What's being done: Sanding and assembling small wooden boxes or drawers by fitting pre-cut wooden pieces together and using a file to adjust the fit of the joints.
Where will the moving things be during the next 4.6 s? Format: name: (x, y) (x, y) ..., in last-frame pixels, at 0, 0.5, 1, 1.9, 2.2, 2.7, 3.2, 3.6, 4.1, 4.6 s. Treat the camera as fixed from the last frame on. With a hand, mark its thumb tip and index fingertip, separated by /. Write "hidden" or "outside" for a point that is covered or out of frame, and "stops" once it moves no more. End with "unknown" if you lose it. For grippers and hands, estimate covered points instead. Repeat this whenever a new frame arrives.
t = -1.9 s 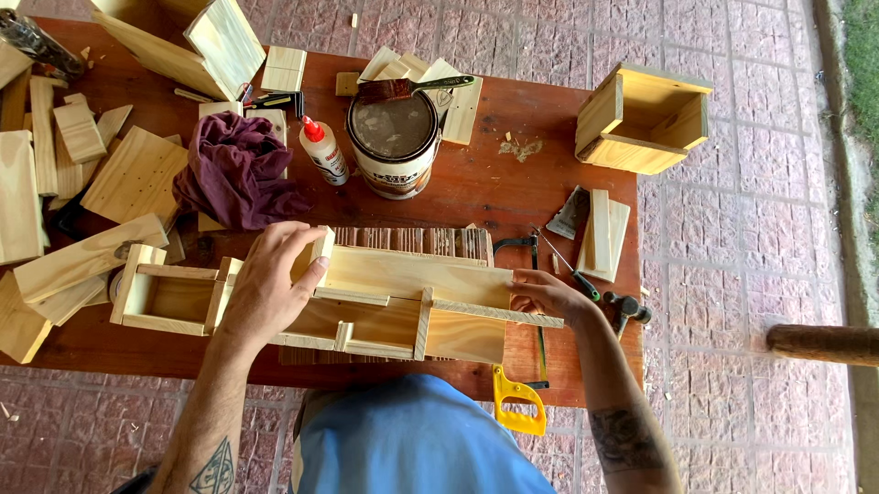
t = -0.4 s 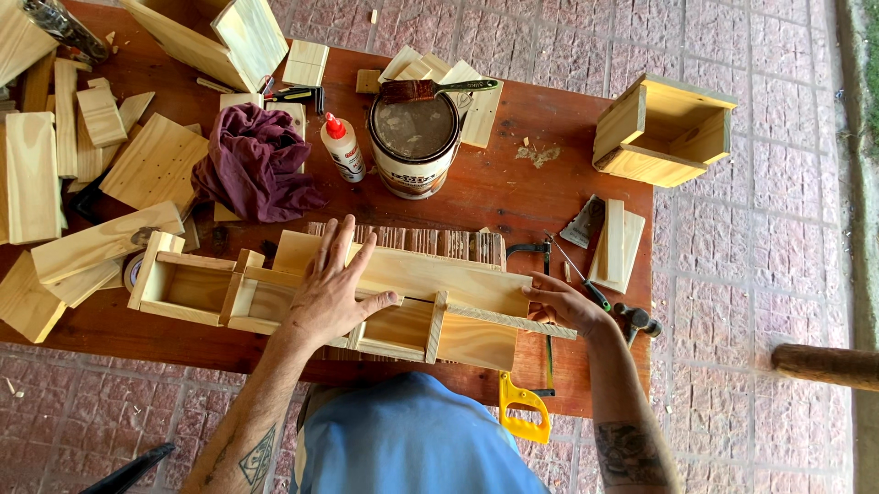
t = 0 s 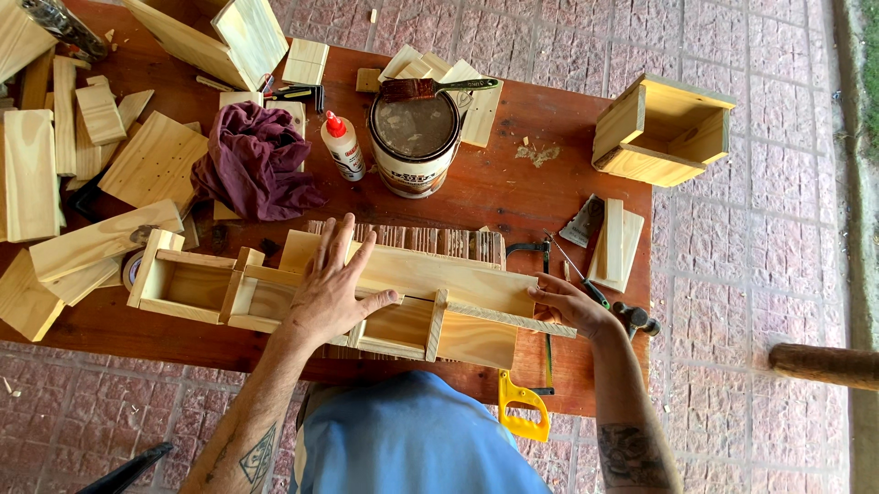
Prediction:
long flat pine board: (411, 273) (425, 276) (438, 281) (448, 281) stops
left hand: (402, 295)/(373, 235) (402, 296)/(372, 235) (404, 296)/(373, 232) (403, 296)/(372, 230) (399, 291)/(370, 228) (381, 271)/(365, 230) (386, 274)/(374, 234) (448, 297)/(457, 280) (453, 298)/(460, 289) (462, 306)/(468, 294)
right hand: (533, 292)/(525, 286) (545, 292)/(535, 282) (561, 299)/(551, 289) (573, 297)/(560, 291) (594, 281)/(590, 272) (523, 326)/(519, 316) (535, 335)/(529, 300) (562, 323)/(555, 304) (558, 330)/(558, 309) (569, 318)/(566, 307)

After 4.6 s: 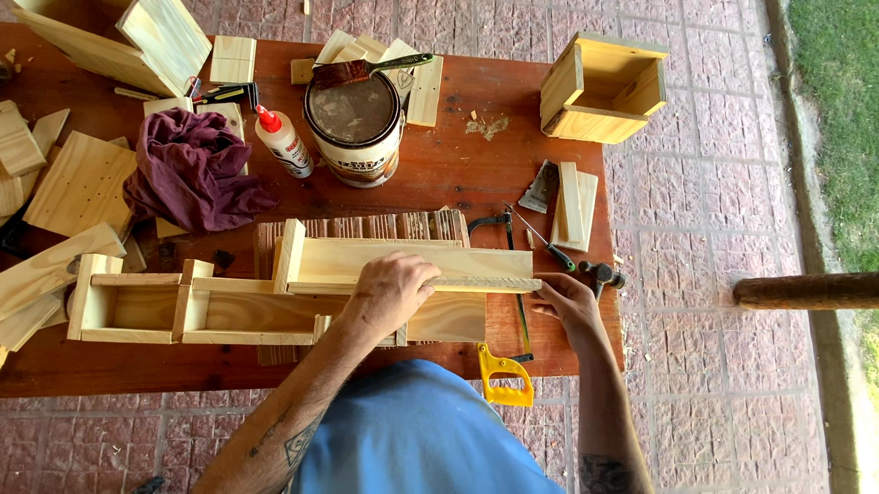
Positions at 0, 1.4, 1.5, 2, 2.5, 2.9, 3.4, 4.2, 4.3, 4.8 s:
left hand: (430, 289)/(435, 277) (403, 274)/(419, 261) (406, 279)/(421, 269) (407, 281)/(423, 272) (381, 267)/(402, 251) (223, 260)/(247, 247) (288, 255)/(290, 212) (271, 304)/(304, 206) stops
right hand: (536, 285)/(534, 276) (519, 294)/(519, 276) (521, 292)/(518, 277) (522, 295)/(522, 280) (527, 306)/(532, 275) (518, 260)/(510, 251) (324, 290)/(323, 279) (330, 291)/(320, 284) (329, 290)/(321, 284) (319, 286)/(314, 273)

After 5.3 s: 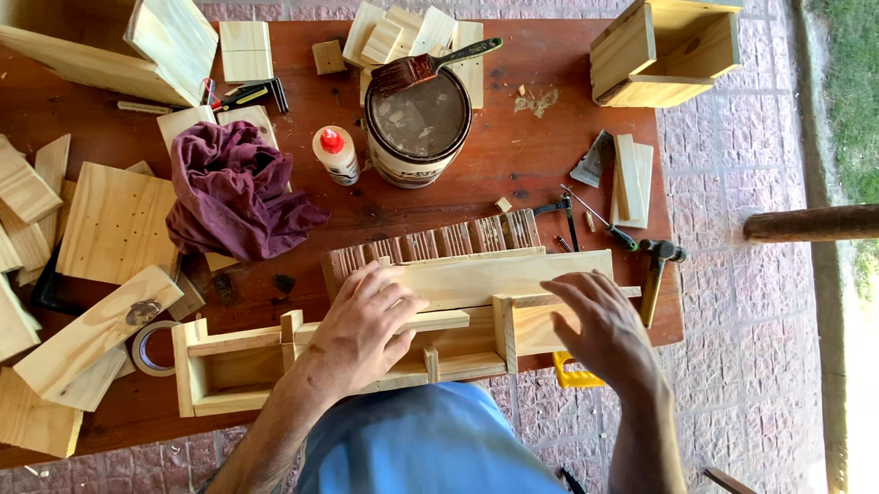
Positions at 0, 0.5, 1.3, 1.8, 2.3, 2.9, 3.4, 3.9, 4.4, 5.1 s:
left hand: (412, 335)/(419, 310) (412, 325)/(418, 312) (411, 368)/(405, 353) (396, 378)/(396, 353) (300, 392)/(295, 377) outside/(216, 486) (130, 481)/(133, 464) (25, 411)/(48, 392) (86, 362)/(88, 359) (114, 383)/(125, 372)
right hand: (557, 315)/(545, 288) (509, 339)/(504, 331) (436, 383)/(428, 349) (443, 374)/(427, 346) (453, 392)/(452, 360) (511, 363)/(506, 354) (453, 374)/(446, 372) (377, 370)/(370, 363) (402, 421)/(421, 459) (353, 458)/outside

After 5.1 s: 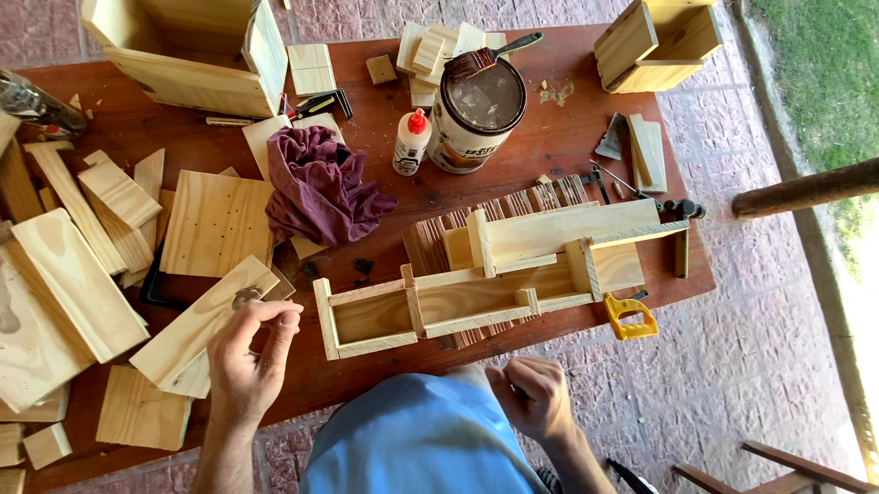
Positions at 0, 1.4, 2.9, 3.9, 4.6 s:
small square wood block with holes: (527, 301) (537, 296) (571, 286) (553, 303) (531, 299)
notched pine piece: (118, 192) (118, 192) (118, 192) (121, 189) (120, 174)
pine plank with dark knot: (200, 324) (200, 324) (150, 328) (143, 323) (143, 323)
left hand: (293, 317)/(296, 311) (67, 375)/(79, 367) (290, 301)/(231, 291) (161, 218)/(141, 205) (72, 178)/(124, 157)
right hand: (491, 370)/(520, 401) (545, 320)/(536, 281) (570, 310)/(594, 274) (557, 323)/(566, 285) (530, 319)/(543, 282)

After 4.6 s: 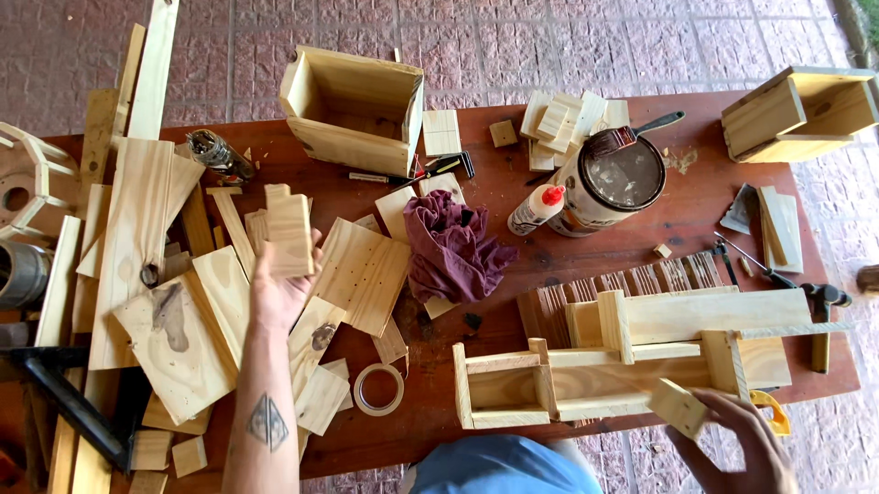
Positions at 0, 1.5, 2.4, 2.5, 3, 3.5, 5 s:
thin pine side panel: (788, 332) (788, 332) (788, 332) (788, 332) (788, 332) (788, 332) (758, 316)
small square wood block with holes: (679, 408) (539, 421) (553, 423) (553, 422) (554, 423) (561, 431) (696, 429)
notched pine piece: (290, 233) (532, 443) (541, 443) (541, 444) (543, 449) (561, 455) (802, 431)
left hand: (263, 240)/(297, 220) (544, 440)/(503, 381) (546, 441)/(509, 369) (545, 440)/(503, 367) (545, 443)/(512, 373) (558, 446)/(528, 378) (698, 442)/(638, 377)
right hand: (674, 428)/(694, 392) (519, 454)/(550, 413) (535, 447)/(576, 404) (535, 447)/(575, 405) (533, 451)/(570, 401) (539, 452)/(584, 410) (735, 329)/(734, 287)

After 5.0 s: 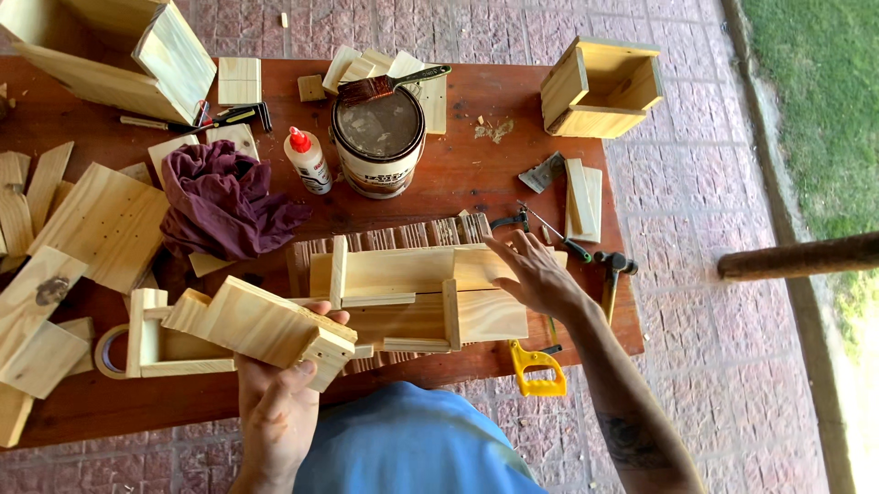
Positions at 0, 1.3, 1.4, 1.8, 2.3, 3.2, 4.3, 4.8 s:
thin pine side panel: (505, 266) (511, 282) stops
small square wood block with holes: (327, 357) (356, 333) (356, 336) (354, 357) (404, 352) (366, 436) (577, 304) (574, 302)
notched pine piece: (254, 322) (281, 298) (284, 300) (295, 306) (351, 303) (337, 375) (514, 336) (497, 320)
left hand: (308, 367)/(279, 305) (336, 342)/(304, 285) (337, 344)/(306, 286) (334, 348)/(309, 294) (403, 341)/(396, 317) (370, 421)/(359, 368) (528, 348)/(519, 320) (497, 326)/(498, 303)
right hand: (495, 282)/(485, 238) (501, 294)/(490, 277) (502, 295)/(493, 275) (527, 299)/(524, 261) (584, 280)/(588, 253) (353, 459)/(352, 414) (566, 309)/(577, 296) (584, 228)/(586, 228)

